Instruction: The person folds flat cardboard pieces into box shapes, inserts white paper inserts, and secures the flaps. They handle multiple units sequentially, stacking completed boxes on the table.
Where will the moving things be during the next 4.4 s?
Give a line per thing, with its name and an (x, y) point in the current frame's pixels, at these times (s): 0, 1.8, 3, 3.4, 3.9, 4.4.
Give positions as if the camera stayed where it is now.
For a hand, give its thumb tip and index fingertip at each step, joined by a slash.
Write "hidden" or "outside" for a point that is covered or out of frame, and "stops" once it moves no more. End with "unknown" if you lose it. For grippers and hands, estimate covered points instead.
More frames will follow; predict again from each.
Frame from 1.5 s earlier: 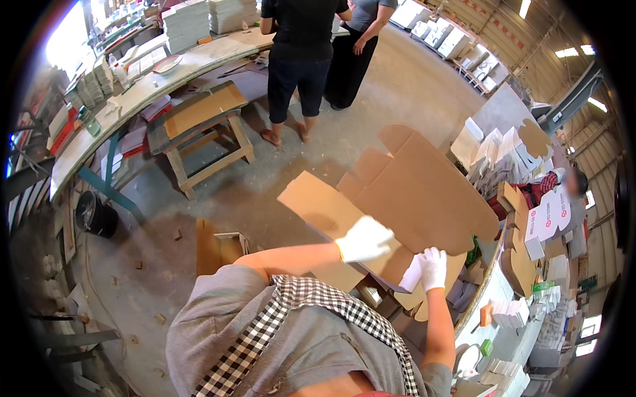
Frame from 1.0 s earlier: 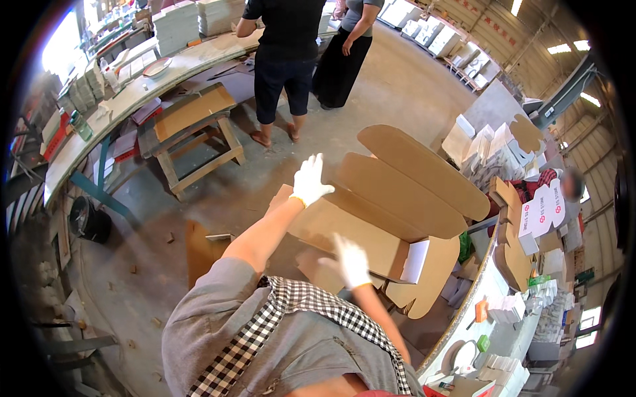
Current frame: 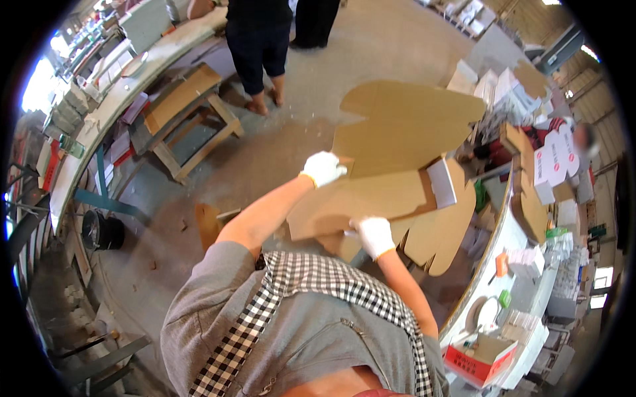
left hand: (346, 171)/(337, 169) (356, 178)/(342, 165) (358, 177)/(345, 171) (354, 174)/(345, 175) (357, 174)/(350, 180) (353, 169)/(345, 177)
right hand: (349, 232)/(356, 228) (344, 192)/(348, 196) (343, 209)/(341, 191) (343, 207)/(340, 202) (352, 234)/(356, 209) (347, 230)/(356, 211)

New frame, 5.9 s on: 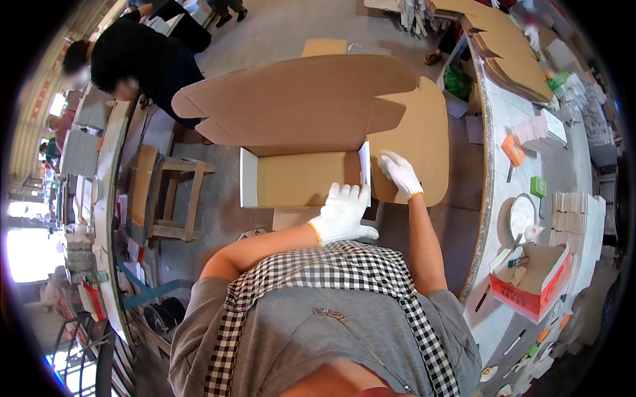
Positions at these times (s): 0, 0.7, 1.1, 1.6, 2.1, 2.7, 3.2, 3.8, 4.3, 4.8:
brown die-cut cardboard box: (303, 137) (297, 145) (279, 157) (271, 163) (188, 220) (220, 281) (248, 285) (256, 278) (234, 270) (201, 269)
left hand: (375, 225)/(365, 194) (367, 214)/(360, 178) (357, 188)/(369, 178) (351, 167)/(364, 168) (267, 245)/(262, 238) (283, 280)/(283, 280) (280, 266)/(281, 267) (290, 270)/(292, 271) (269, 246)/(265, 248) (272, 185)/(253, 178)
right hand: (384, 157)/(380, 160) (373, 155)/(366, 147) (356, 148)/(366, 145) (358, 147)/(356, 151) (270, 157)/(274, 154) (228, 250)/(220, 240) (271, 262)/(266, 254) (277, 267)/(272, 259) (261, 259)/(260, 250) (317, 218)/(320, 214)

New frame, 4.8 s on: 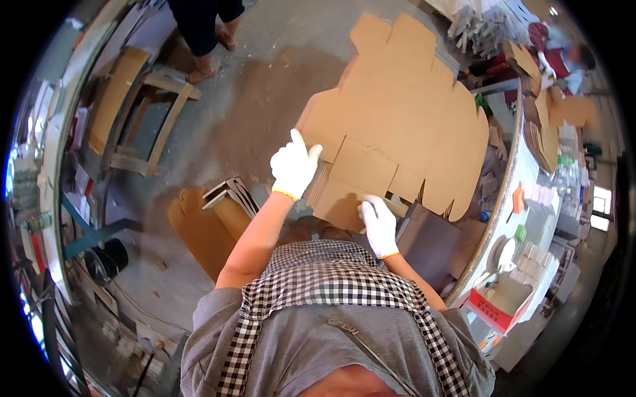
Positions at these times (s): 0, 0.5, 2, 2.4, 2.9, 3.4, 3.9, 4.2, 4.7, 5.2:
brown die-cut cardboard box: (397, 124) (400, 131) (411, 139) (426, 140) (419, 123) (392, 108) (391, 99) (391, 98) (389, 91) (380, 90)
left hand: (316, 148)/(291, 131) (328, 163)/(299, 141) (367, 158)/(355, 139) (376, 174)/(371, 161) (374, 161)/(369, 156) (383, 177)/(381, 165) (385, 173)/(384, 168) (393, 179)/(391, 178) (394, 183)/(396, 177) (405, 154)/(404, 166)
right hand: (365, 205)/(364, 200) (376, 205)/(376, 196) (414, 187)/(428, 171) (409, 176)/(403, 178) (404, 171)/(410, 166) (396, 168)/(396, 163) (412, 208)/(419, 202) (445, 201)/(445, 195) (462, 188)/(478, 186) (401, 181)/(415, 158)

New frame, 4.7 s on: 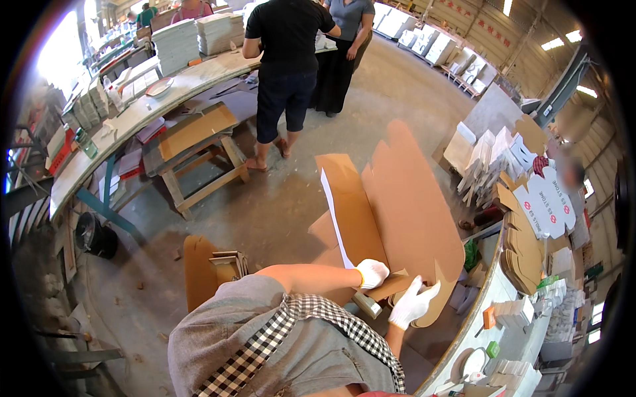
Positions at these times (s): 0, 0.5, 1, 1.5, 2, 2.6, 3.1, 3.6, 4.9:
brown die-cut cardboard box: (383, 213) (377, 213) (379, 214) (376, 214) (375, 217) (383, 225) (376, 226) (375, 228) (386, 235)
left hand: (371, 281)/(374, 278) (384, 261)/(382, 273) (397, 260)/(386, 266) (396, 293)/(386, 274) (390, 285)/(392, 283) (346, 221)/(336, 218) (334, 216)/(322, 195) (334, 229)/(324, 229) (287, 237)/(280, 239)
right hand: (420, 278)/(436, 282) (376, 273)/(389, 259) (385, 272)/(385, 266) (414, 285)/(403, 278) (396, 270)/(389, 269) (432, 245)/(439, 243) (339, 292)/(348, 270) (322, 284)/(333, 278) (344, 245)/(350, 254)

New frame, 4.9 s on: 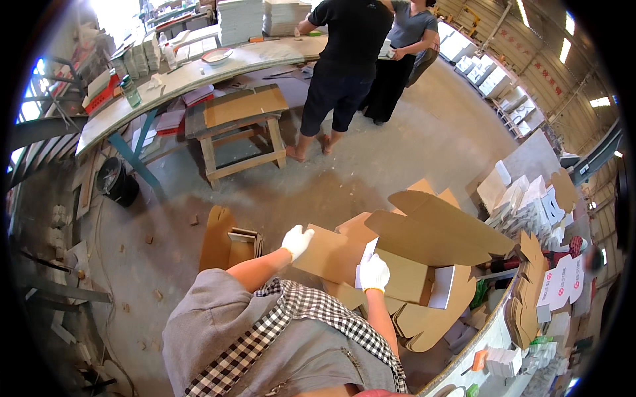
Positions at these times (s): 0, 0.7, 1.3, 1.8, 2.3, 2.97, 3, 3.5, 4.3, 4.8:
brown die-cut cardboard box: (409, 253) (415, 251) (418, 256) (407, 252) (405, 250) (250, 218) (245, 222) (223, 259) (220, 264) (223, 234)
left hand: (314, 231)/(305, 232) (372, 244)/(369, 243) (374, 251)/(364, 236) (369, 252)/(366, 242) (360, 254)/(356, 247) (266, 260)/(270, 260) (259, 264)/(264, 264) (228, 292)/(229, 292) (235, 295)/(236, 297) (299, 256)/(296, 255)
right hand: (367, 253)/(370, 263) (365, 251)/(360, 253) (396, 267)/(394, 262) (370, 255)/(358, 259) (357, 258)/(350, 258) (353, 269)/(351, 259) (348, 270)/(346, 260) (320, 284)/(317, 279) (316, 301)/(313, 293) (338, 293)/(339, 290)

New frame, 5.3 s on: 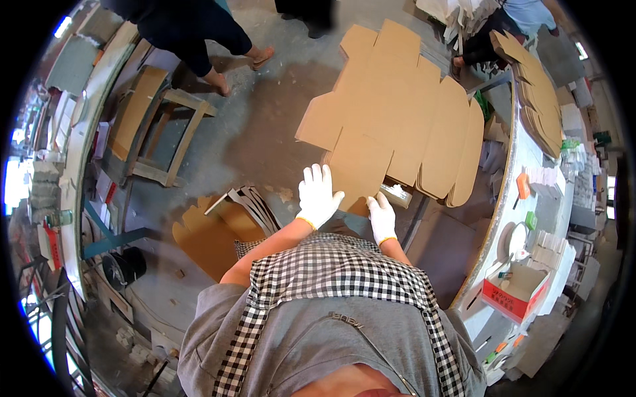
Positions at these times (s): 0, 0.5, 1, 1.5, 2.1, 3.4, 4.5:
brown die-cut cardboard box: (393, 119) (393, 119) (394, 113) (396, 116) (398, 115) (394, 110) (388, 104)
left hand: (340, 195)/(325, 168) (351, 200)/(341, 176) (350, 177)/(338, 169) (319, 115)/(312, 117) (327, 126)/(319, 126) (352, 157)/(350, 155) (378, 142)/(379, 135)
right hand: (370, 199)/(373, 192) (375, 187)/(378, 183) (373, 185)/(372, 186) (394, 199)/(380, 182) (415, 171)/(414, 165) (383, 161)/(402, 144) (388, 143)/(400, 141)

